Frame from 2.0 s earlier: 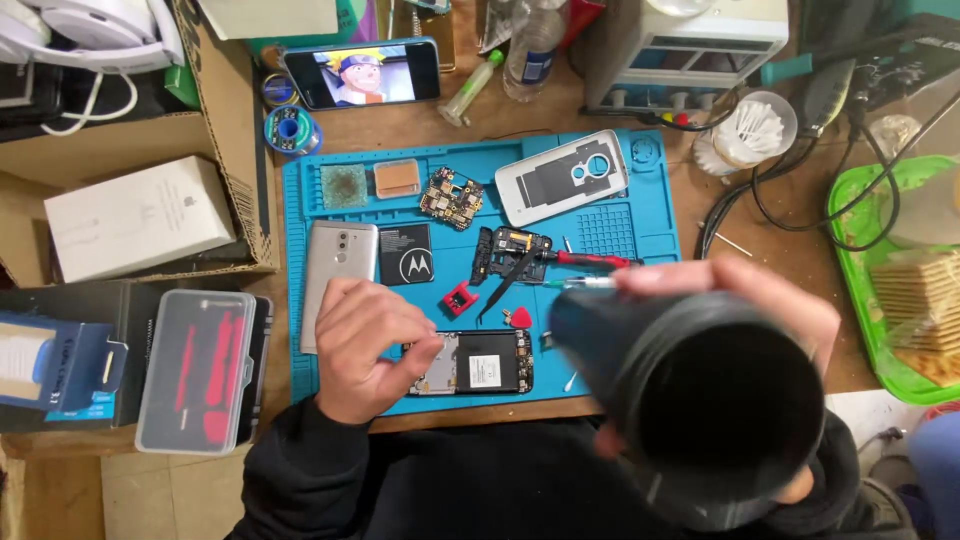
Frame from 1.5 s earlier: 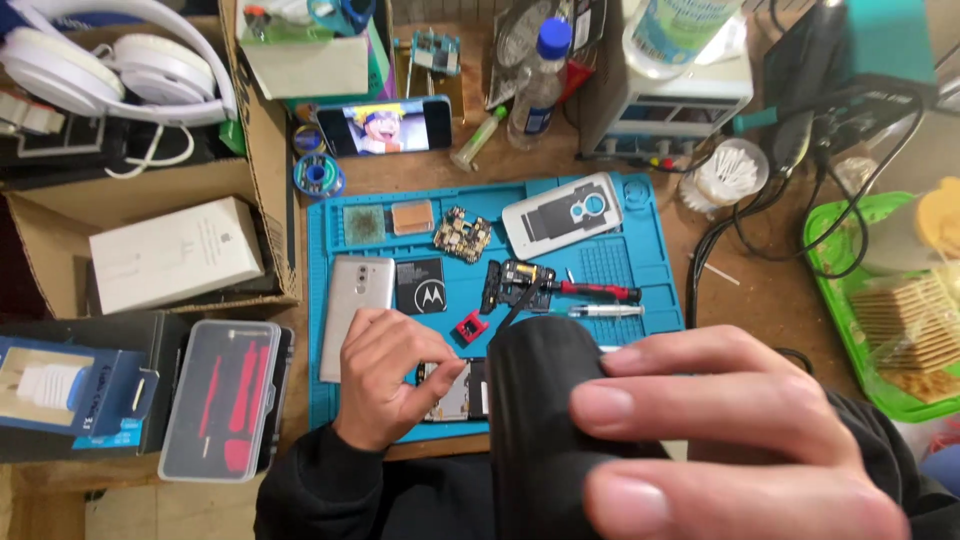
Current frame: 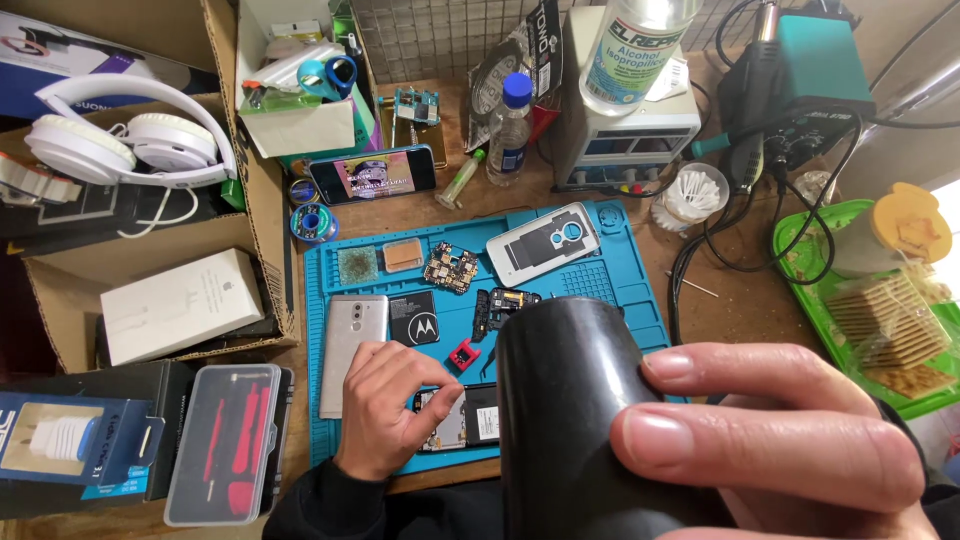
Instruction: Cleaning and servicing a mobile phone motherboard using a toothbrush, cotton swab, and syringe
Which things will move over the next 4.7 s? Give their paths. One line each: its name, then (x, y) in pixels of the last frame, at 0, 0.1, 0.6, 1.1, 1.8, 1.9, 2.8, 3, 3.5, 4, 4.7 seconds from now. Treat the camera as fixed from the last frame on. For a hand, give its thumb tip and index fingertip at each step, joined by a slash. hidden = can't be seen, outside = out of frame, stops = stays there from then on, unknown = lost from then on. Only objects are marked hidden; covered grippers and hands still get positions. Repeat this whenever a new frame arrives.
black tumbler cup: (588, 435) (587, 435) (591, 421) (599, 399) (605, 392) (606, 393) (608, 382) (606, 389) (556, 486) (581, 457) (737, 328)
left hand: (460, 383)/(449, 390) (460, 384)/(451, 390) (464, 385)/(454, 389) (462, 382)/(454, 388) (464, 382)/(454, 386) (463, 380)/(454, 386) (460, 381)/(453, 386) (463, 382)/(453, 387) (470, 376)/(460, 382) (467, 383)/(459, 383) (451, 361)/(444, 362)
right hand: outside/(653, 530) outside/(648, 527) (680, 538)/(711, 495) outside/(724, 471) outside/(737, 488) (731, 539)/(748, 490) (730, 531)/(755, 513) (697, 520)/(723, 508) (689, 465)/(667, 410) (647, 456)/(652, 338) (719, 310)/(823, 271)

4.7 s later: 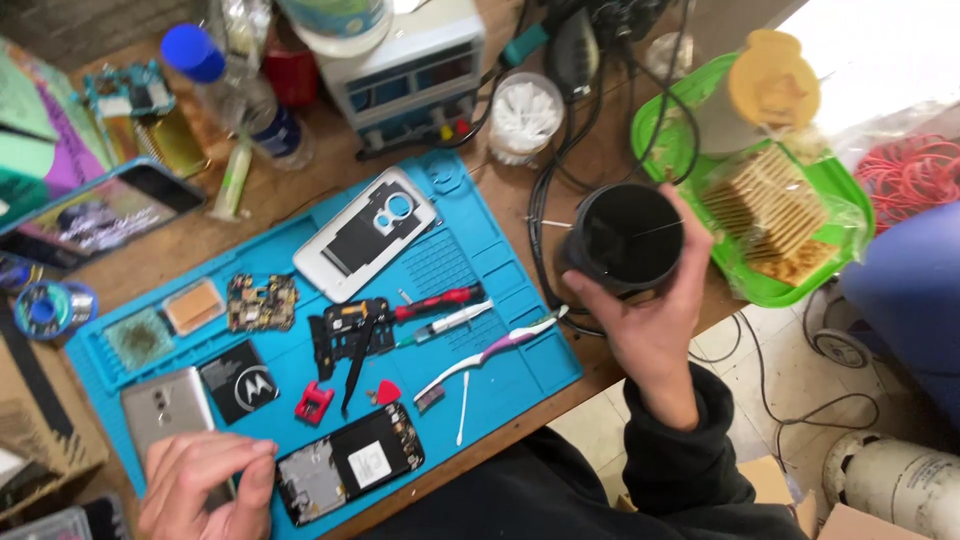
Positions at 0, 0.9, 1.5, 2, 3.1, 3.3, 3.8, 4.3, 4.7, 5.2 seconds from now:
black tumbler cup: (622, 243) (643, 236) (643, 225) stops
disassembled phone body with screen: (350, 463) (350, 463) (350, 463) (350, 463) (349, 467) (351, 466) (349, 469) (354, 471) (299, 423) (272, 465)
left hand: (264, 452)/(265, 447) (253, 466)/(255, 467) (247, 469)/(253, 471) (252, 515)/(209, 476) (314, 515)/(262, 450) (312, 513)/(268, 449) (307, 501)/(271, 470) (302, 522)/(253, 481) outside/(177, 485) (230, 531)/(162, 468)
right hand: (570, 272)/(670, 197) (578, 273)/(692, 208) (622, 274)/(701, 228) (580, 428)/(554, 370) (381, 497)/(330, 438) (397, 497)/(334, 432) (370, 496)/(361, 421) (375, 456)/(381, 444) (351, 478)/(356, 455) (307, 504)/(309, 515)

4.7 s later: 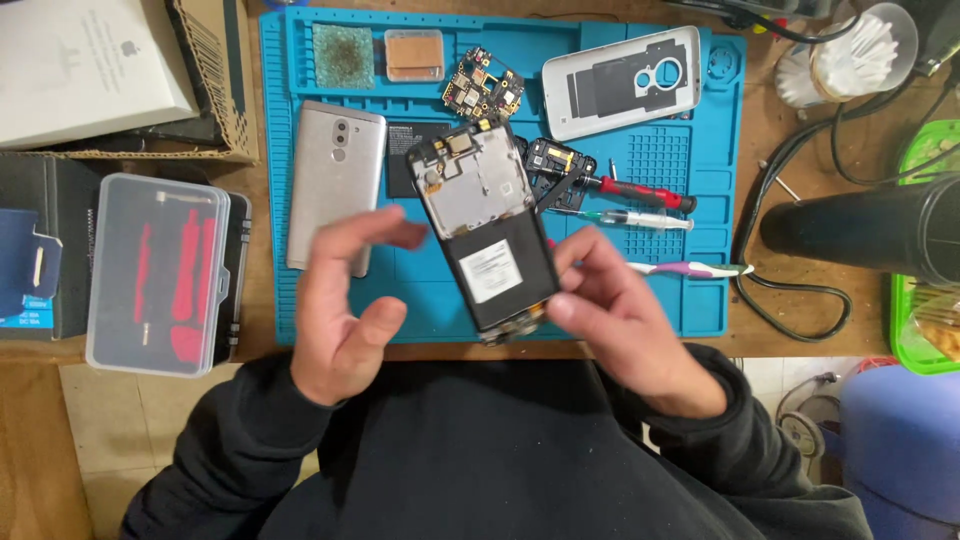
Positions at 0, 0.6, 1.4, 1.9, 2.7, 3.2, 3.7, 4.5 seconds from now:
disassembled phone body with screen: (482, 228) (460, 251) (485, 274) (482, 286) (461, 315) (459, 317) stops
left hand: (396, 303)/(388, 215) (425, 286)/(382, 190) (437, 265)/(467, 203) (419, 258)/(491, 207) (410, 265)/(493, 252) (405, 268)/(493, 238) (406, 272)/(491, 244) (456, 312)/(488, 220)
right hand: (553, 302)/(557, 285) (558, 299)/(501, 313) (494, 327)/(498, 283) (487, 350)/(477, 301) (469, 295)/(475, 285) (446, 311)/(483, 184) (462, 294)/(475, 234) (495, 253)/(503, 252)

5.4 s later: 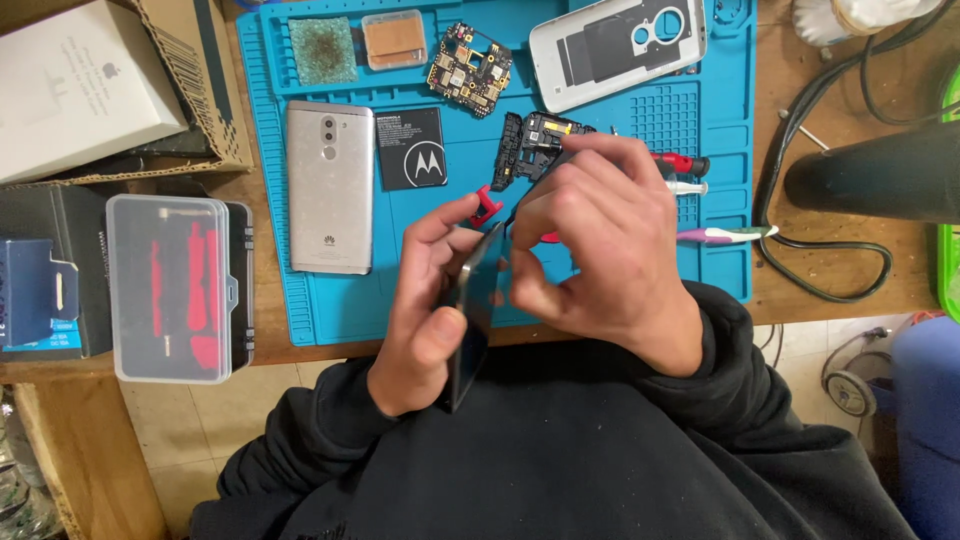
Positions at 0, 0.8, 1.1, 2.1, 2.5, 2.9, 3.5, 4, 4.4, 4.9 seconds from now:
disassembled phone body with screen: (475, 315) (463, 330) (461, 326) (468, 317) (464, 315) (458, 316) (446, 314) (428, 249) (493, 220) (495, 220)
left hand: (452, 309)/(476, 203) (413, 282)/(495, 221) (414, 291)/(488, 223) (426, 290)/(491, 220) (418, 286)/(483, 216) (410, 287)/(476, 215) (401, 298)/(456, 211) (440, 293)/(389, 194) (401, 264)/(370, 192) (368, 220)/(309, 138)
right hand: (530, 235)/(529, 243) (500, 259)/(513, 266) (491, 278)/(497, 272) (482, 328)/(498, 298) (464, 330)/(483, 294) (466, 342)/(478, 300) (474, 341)/(475, 289) (441, 341)/(453, 270) (516, 257)/(501, 220) (522, 255)/(510, 217)

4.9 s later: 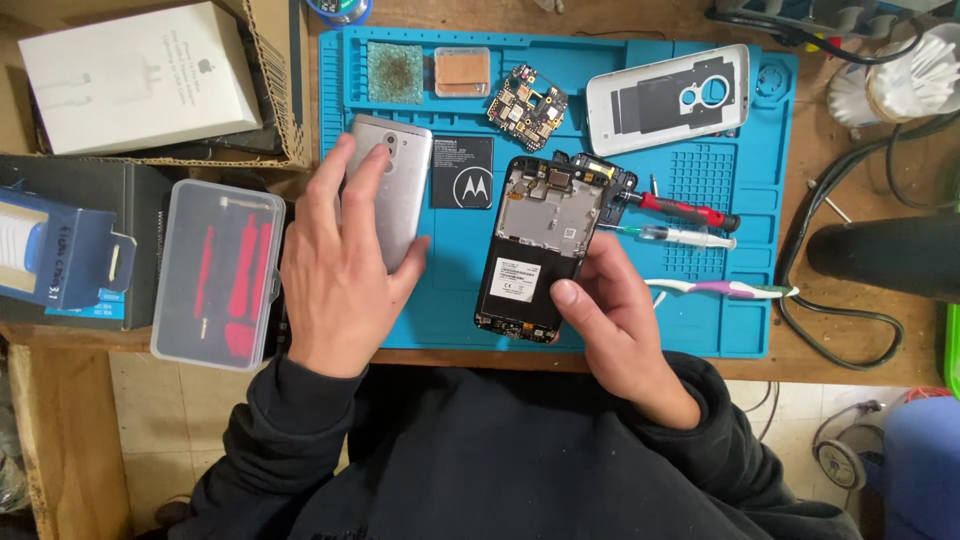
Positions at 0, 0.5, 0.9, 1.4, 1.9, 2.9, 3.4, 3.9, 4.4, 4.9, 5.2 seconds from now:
disassembled phone body with screen: (538, 251) (536, 254) (526, 260) (519, 261) (490, 270) (432, 283) (404, 258) (401, 258) (408, 255) stops
silver Huawei phone: (382, 192) (390, 197) (358, 222) (166, 127) (129, 47) (166, 66) stops
tiny phone component with flex connector: (566, 259) (566, 259) (566, 259) (566, 259) (566, 259) (566, 259) (566, 259) (566, 259) (565, 259) (572, 307) (580, 328)
left hand: (413, 234)/(378, 154) (399, 248)/(384, 150) (352, 277)/(353, 162) (160, 216)/(152, 117) (105, 113)/(141, 12) (399, 264)/(386, 200) (369, 232)/(359, 170) (366, 244)/(359, 172) (447, 264)/(437, 213) (564, 312)/(561, 283) (582, 336)/(577, 317)
right hand: (562, 286)/(551, 249) (559, 288)/(552, 253) (554, 295)/(544, 258) (543, 288)/(535, 253) (513, 303)/(510, 253) (481, 356)/(483, 244) (621, 296)/(618, 259) (590, 278)/(594, 260) (565, 269)/(586, 268) (578, 308)/(582, 310) (582, 331)/(580, 334)

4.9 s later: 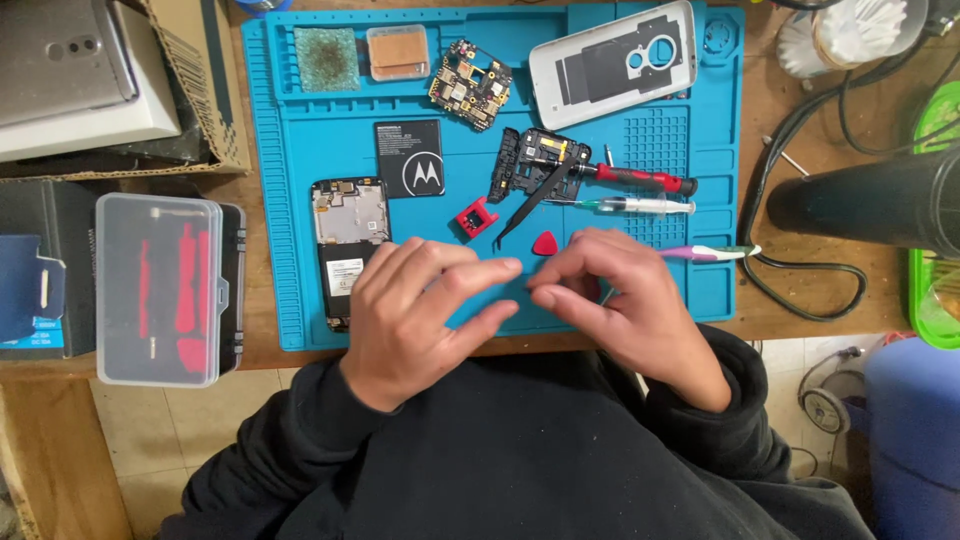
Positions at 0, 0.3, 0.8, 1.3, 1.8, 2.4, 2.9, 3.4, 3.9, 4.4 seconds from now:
tiny phone component with flex connector: (530, 288) (535, 309) (525, 325) (529, 320) (527, 322) (519, 321) stops
white cotton swab: (601, 296) (601, 296) (601, 296) (601, 296) (593, 323) (598, 309) (588, 290) (569, 312) stops
left hand: (519, 294)/(512, 265) (536, 317)/(529, 299) (546, 328)/(526, 313) (547, 324)/(527, 313) (547, 327)/(527, 317) (542, 328)/(528, 312) stops
right hand: (536, 289)/(541, 289) (540, 311)/(540, 314) (658, 253)/(660, 245) (631, 297)/(633, 305) (604, 310)/(616, 320) (575, 321)/(580, 313) (561, 295)/(564, 285) (563, 324)/(555, 309) (566, 326)/(558, 314) (564, 328)/(563, 316)

